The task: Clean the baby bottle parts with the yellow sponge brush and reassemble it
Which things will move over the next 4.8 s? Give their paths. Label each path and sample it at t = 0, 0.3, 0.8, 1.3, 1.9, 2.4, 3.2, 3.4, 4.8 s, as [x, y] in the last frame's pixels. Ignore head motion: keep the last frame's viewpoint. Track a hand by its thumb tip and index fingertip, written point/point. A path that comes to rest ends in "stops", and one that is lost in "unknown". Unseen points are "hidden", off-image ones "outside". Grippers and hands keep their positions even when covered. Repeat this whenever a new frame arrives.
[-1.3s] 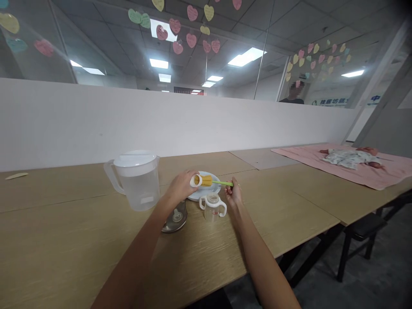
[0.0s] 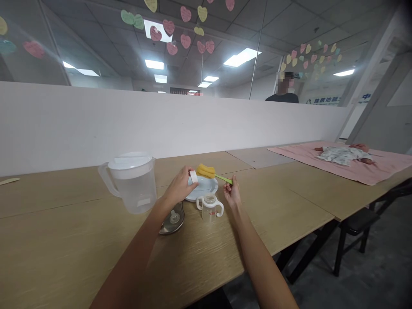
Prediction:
yellow sponge brush with green handle: [213, 174] [212, 176] [212, 175] [211, 178] [208, 185] [211, 184] [217, 177] stops
white bottle collar ring: [192, 177] [192, 179] [192, 178] [190, 176] [188, 176] [189, 177] [192, 181] [195, 183] [173, 218]
left hand: [197, 183]/[194, 173] [195, 185]/[194, 174] [195, 185]/[195, 172] [195, 181]/[194, 170] [192, 180]/[191, 171] [197, 180]/[195, 169] [199, 189]/[199, 172] [201, 193]/[200, 175] [182, 216]/[173, 215]

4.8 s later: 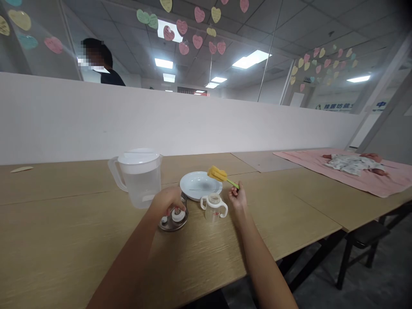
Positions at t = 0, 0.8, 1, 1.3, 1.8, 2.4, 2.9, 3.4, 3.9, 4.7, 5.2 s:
yellow sponge brush with green handle: [223, 177] [223, 177] [223, 177] [228, 175] [224, 175] [220, 175] [213, 180] [209, 180] [212, 180] [227, 173] [225, 189]
clear baby bottle with white handles: [213, 208] [214, 210] [215, 209] [213, 194] [200, 179] [195, 176] [190, 179] [193, 179] [193, 180] [192, 179] [211, 197]
left hand: [186, 214]/[177, 212] [221, 218]/[217, 200] [223, 220]/[218, 205] [221, 200]/[217, 183] [206, 185]/[201, 172] [202, 181]/[195, 169] [192, 183]/[197, 175] [194, 185]/[198, 175] [194, 185]/[199, 175] [192, 182]/[198, 177] [218, 205]/[219, 180]
right hand: [239, 182]/[237, 185] [239, 181]/[237, 185] [239, 181]/[238, 185] [242, 180]/[240, 186] [240, 178]/[237, 183] [239, 177]/[237, 183] [236, 175]/[231, 180] [227, 176]/[221, 180] [232, 176]/[227, 181] [245, 182]/[240, 183] [228, 185]/[224, 187]

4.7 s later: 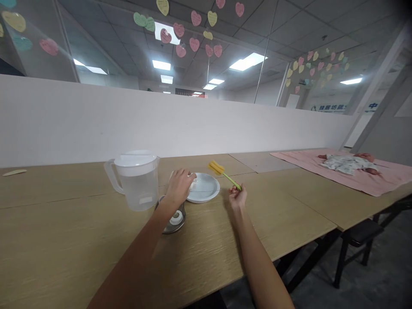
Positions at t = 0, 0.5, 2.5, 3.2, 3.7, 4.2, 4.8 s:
yellow sponge brush with green handle: [224, 174] [222, 190] hidden [217, 199] stops
clear baby bottle with white handles: [190, 181] [208, 199] [200, 210] stops
clear nipple with weighted straw: hidden hidden [170, 210] [187, 173] [185, 180] [193, 185] [194, 185]
left hand: [190, 184]/[195, 179] [215, 206]/[216, 182] [177, 203]/[177, 203] [183, 176]/[184, 175] [186, 181]/[189, 181] [190, 185]/[194, 185] [190, 186]/[194, 186]
right hand: [242, 183]/[237, 184] [226, 187]/[222, 188] [211, 186]/[216, 195] [225, 182]/[225, 189] [232, 183]/[232, 186] unknown

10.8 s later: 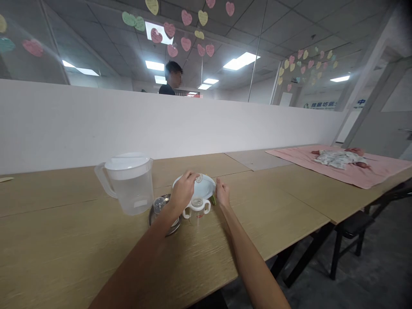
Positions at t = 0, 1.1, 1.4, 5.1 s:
clear nipple with weighted straw: [197, 178] [197, 178] [205, 183] [193, 188]
left hand: [194, 180]/[201, 177] [197, 185]/[205, 183] [198, 192]/[208, 188] [200, 188]/[200, 193]
right hand: [218, 178]/[220, 191] [215, 179]/[214, 191] [212, 180]/[211, 192] unknown

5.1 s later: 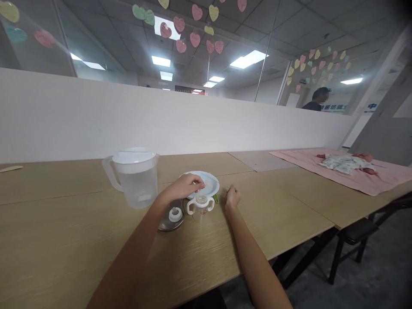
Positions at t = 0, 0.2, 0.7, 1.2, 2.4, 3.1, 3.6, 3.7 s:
white bottle collar ring: [175, 214] [175, 214] [176, 214] [182, 188] [226, 188] [207, 188] [199, 195] [199, 196]
clear nipple with weighted straw: [198, 185] [198, 191] [201, 198] [201, 198] [201, 198] [201, 198] hidden hidden
left hand: [206, 185]/[204, 190] [201, 192]/[199, 194] [178, 209]/[177, 202] [175, 189]/[179, 188] [216, 200]/[216, 203] [199, 213]/[204, 191] [194, 211]/[202, 189] [195, 208]/[200, 188]

